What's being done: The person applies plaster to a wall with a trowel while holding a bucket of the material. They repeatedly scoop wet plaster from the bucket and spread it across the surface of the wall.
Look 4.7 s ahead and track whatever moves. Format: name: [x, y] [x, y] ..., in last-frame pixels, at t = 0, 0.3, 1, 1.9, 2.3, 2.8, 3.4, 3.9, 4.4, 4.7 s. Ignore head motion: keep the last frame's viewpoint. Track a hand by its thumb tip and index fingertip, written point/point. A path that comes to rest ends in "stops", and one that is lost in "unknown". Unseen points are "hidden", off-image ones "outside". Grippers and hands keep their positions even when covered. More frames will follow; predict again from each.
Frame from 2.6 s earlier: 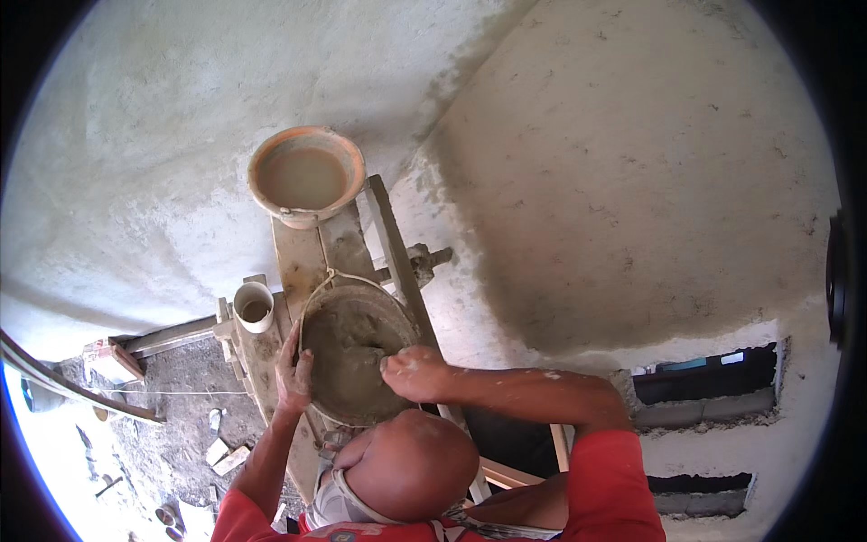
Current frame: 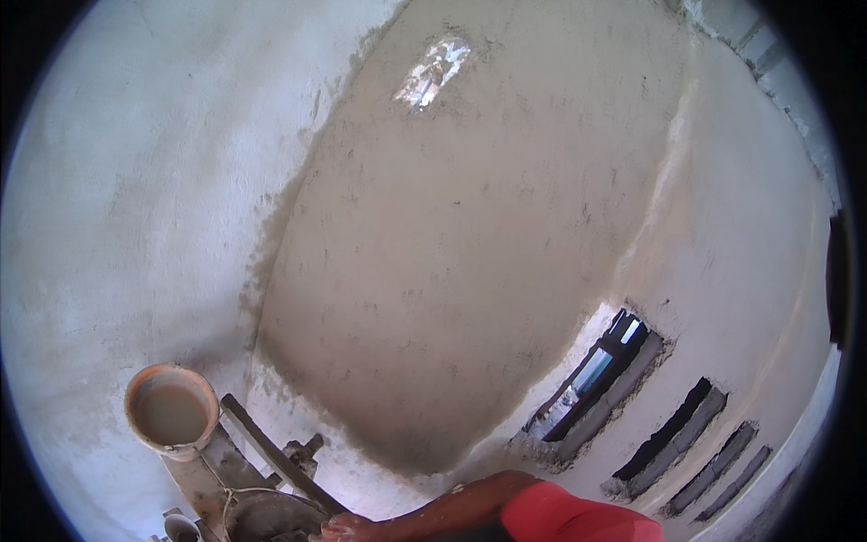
wooden-handled trowel: hidden outside outside outside [275, 531] [256, 536] [249, 510] outside [236, 506] [245, 519]
right hand: outside outside outside outside [309, 529]/[291, 527] [283, 538]/[281, 536] [284, 513]/[267, 506] outside/[271, 541] [265, 514]/[255, 508] [273, 533]/[272, 531]

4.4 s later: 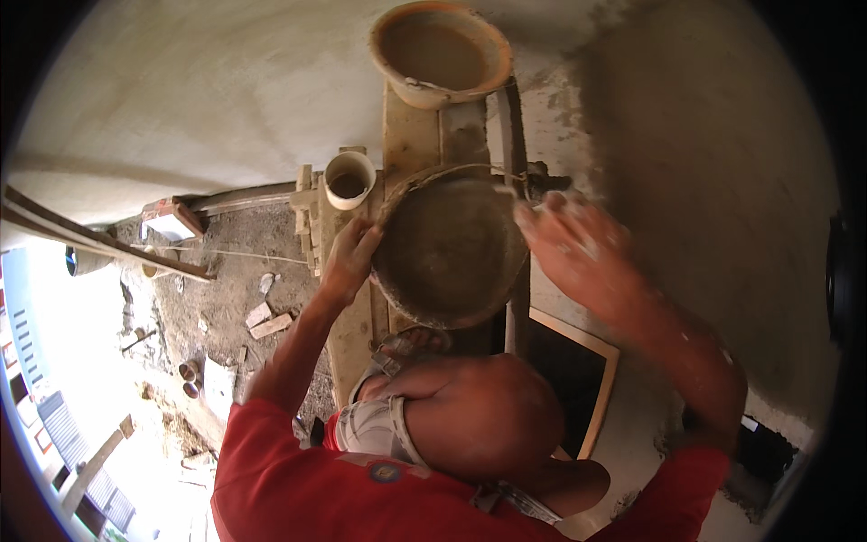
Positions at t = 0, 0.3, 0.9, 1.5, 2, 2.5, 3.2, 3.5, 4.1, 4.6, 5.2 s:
wooden-handled trowel: [512, 195] [486, 206] [494, 277] [476, 294] [500, 251] [472, 257] [474, 268] [499, 178] [481, 245] [481, 235] [452, 211]
plaster bucket with rope handle: [451, 248] [449, 245] [451, 246] [454, 246] [454, 248] [452, 235] stops
left hand: [379, 231]/[380, 233] [381, 258]/[383, 265] [386, 261]/[389, 263] [388, 261]/[390, 264] [386, 281]/[392, 280] [375, 231]/[381, 228] [402, 275]/[359, 231] [397, 271]/[354, 230] [409, 275]/[371, 229] [411, 300]/[384, 252] [394, 291]/[377, 249]
right hand: [534, 232]/[530, 216] [498, 243]/[499, 239] [504, 301]/[503, 297] [477, 313]/[475, 307] [518, 283]/[513, 258] [495, 293]/[491, 275] [498, 296]/[485, 278] [514, 222]/[506, 207] [512, 278]/[497, 254] [502, 264]/[502, 259] [490, 239]/[476, 220]

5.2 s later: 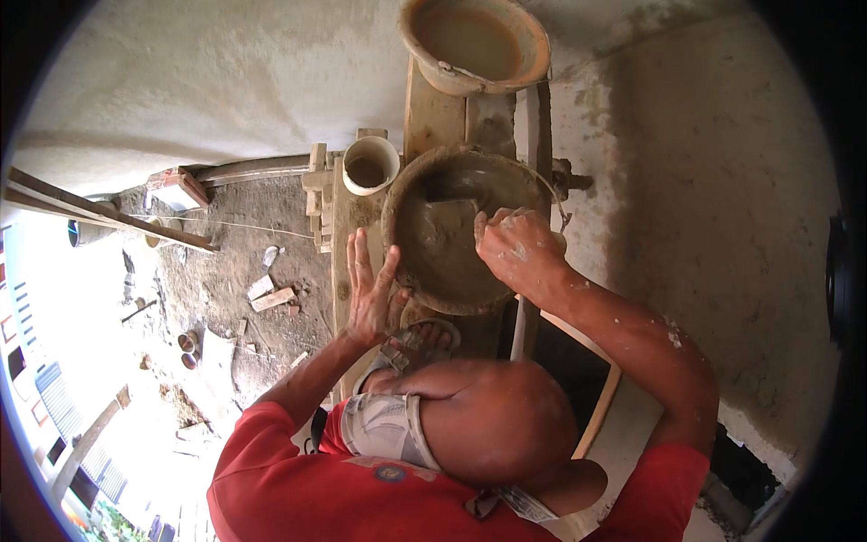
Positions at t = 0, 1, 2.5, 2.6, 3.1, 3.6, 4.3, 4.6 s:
wooden-handled trowel: [474, 211] [455, 204] [502, 229] [507, 187] [493, 198] [533, 183] [505, 233] [529, 174]
left hand: [408, 290]/[394, 247] [415, 278]/[416, 268] [350, 201]/[358, 177] [345, 204]/[346, 169] [441, 278]/[400, 245] [427, 249]/[403, 209] [420, 245]/[404, 214] [429, 273]/[405, 235]
right hand: [511, 244]/[498, 222] [487, 225]/[487, 220] [532, 246]/[518, 233] [540, 214]/[529, 198] [522, 217]/[521, 216] [561, 208]/[554, 199] [524, 239]/[527, 237] [568, 183]/[550, 177]

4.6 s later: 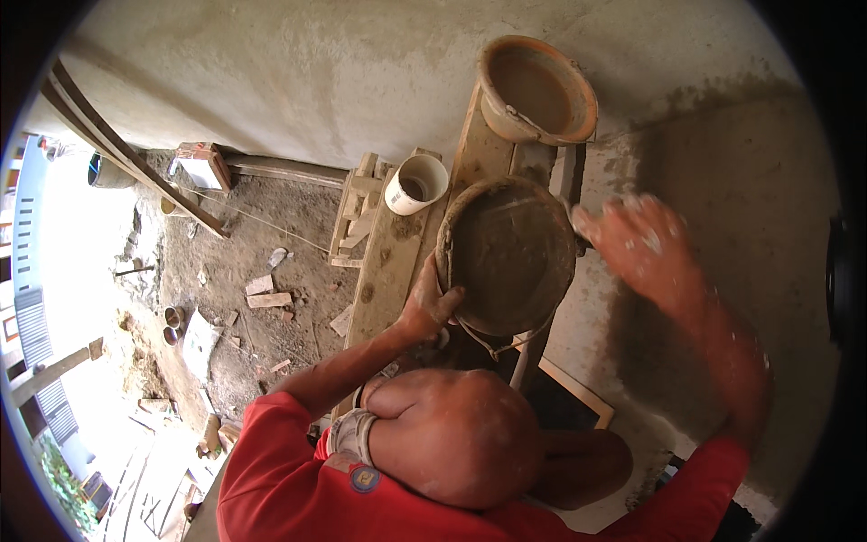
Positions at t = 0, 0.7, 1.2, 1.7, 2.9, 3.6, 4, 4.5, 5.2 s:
wooden-handled trowel: [569, 210] [524, 239] [534, 210] [538, 250] [521, 216] [509, 218] [506, 254] [496, 223] [518, 224]
left hand: [457, 288]/[440, 250] [448, 260]/[434, 226] [454, 290]/[444, 250] [443, 264]/[439, 229] [443, 266]/[442, 233] [439, 271]/[444, 231] stops
right hand: [600, 222]/[586, 215] [544, 262]/[547, 259] [552, 229]/[556, 235] [559, 266]/[558, 261] [536, 240]/[538, 242] [521, 245]/[527, 244] [529, 278]/[531, 274] [513, 255]/[516, 254] [531, 255]/[533, 254]

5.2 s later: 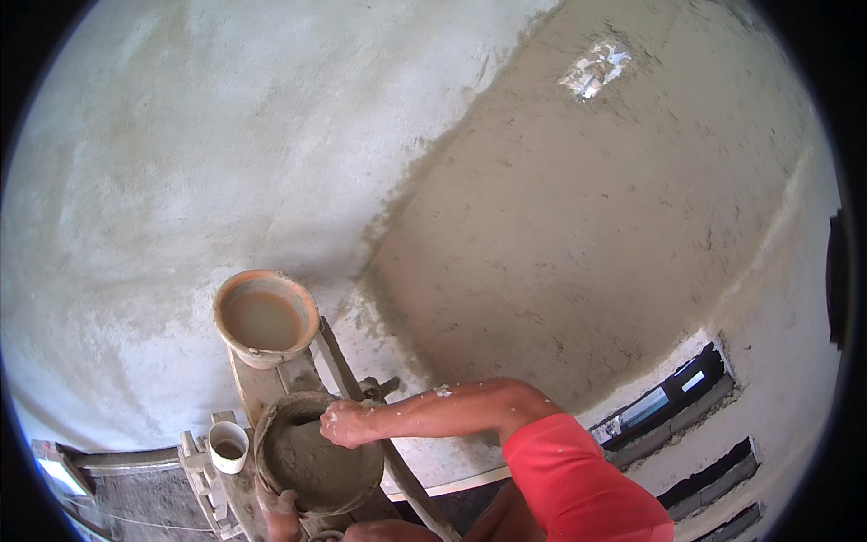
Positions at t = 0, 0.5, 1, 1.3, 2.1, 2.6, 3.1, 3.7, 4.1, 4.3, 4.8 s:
wooden-handled trowel: [321, 424] [346, 428] [340, 443] [331, 403] [353, 465] [358, 433] [348, 445] [330, 420] [350, 453] [353, 473] [347, 413]
left hand: [296, 497]/[273, 463] [294, 495]/[275, 467] [292, 478]/[269, 455] [297, 476]/[273, 453] [298, 479]/[275, 455] [298, 485]/[275, 462] [296, 492]/[274, 470] [298, 486]/[277, 462] [295, 482]/[276, 459] [289, 489]/[269, 466] [297, 494]/[275, 470]
right hand: [347, 438]/[348, 435] [375, 437]/[368, 431] [374, 447]/[370, 440] [346, 418]/[338, 409] [359, 476]/[365, 475] [377, 449]/[372, 443] [372, 462]/[366, 453] [350, 436]/[345, 428] [363, 473]/[363, 474] [365, 473]/[363, 474] [377, 437]/[371, 423]

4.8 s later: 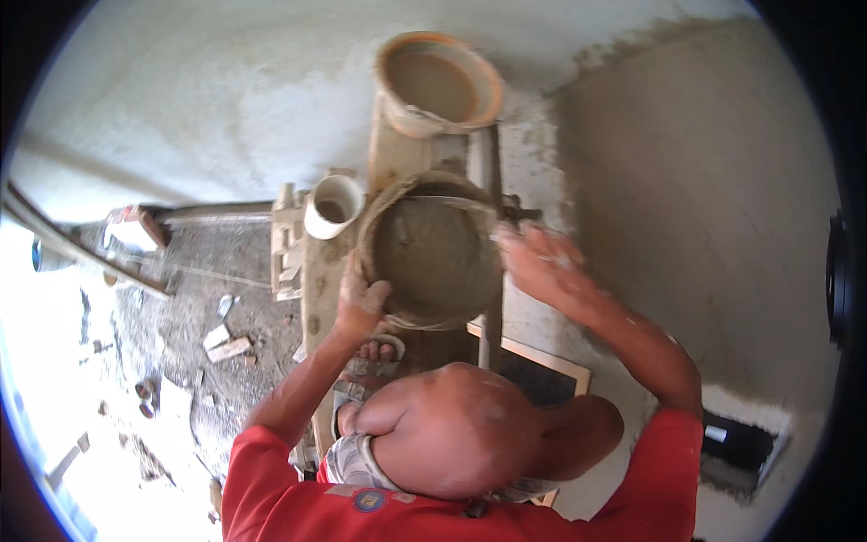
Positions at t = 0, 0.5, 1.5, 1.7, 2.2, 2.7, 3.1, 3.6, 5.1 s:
wooden-handled trowel: [490, 217] [470, 272] [452, 282] [459, 281] [478, 245] [505, 228] [441, 232] [483, 206] [483, 253]
left hand: [382, 283]/[371, 248] [386, 280]/[379, 242] [387, 281]/[372, 240] [387, 281]/[371, 241] [387, 280]/[372, 240] [379, 287]/[366, 251] [384, 280]/[377, 242] [381, 283]/[374, 248] [326, 274]/[306, 261]
right hand: [508, 260]/[509, 242] [496, 295]/[492, 287] [454, 287]/[463, 294] [460, 284]/[462, 294] [501, 273]/[495, 259] [522, 246]/[513, 236] [463, 257]/[466, 257] [506, 227]/[506, 224] [503, 286]/[497, 273]

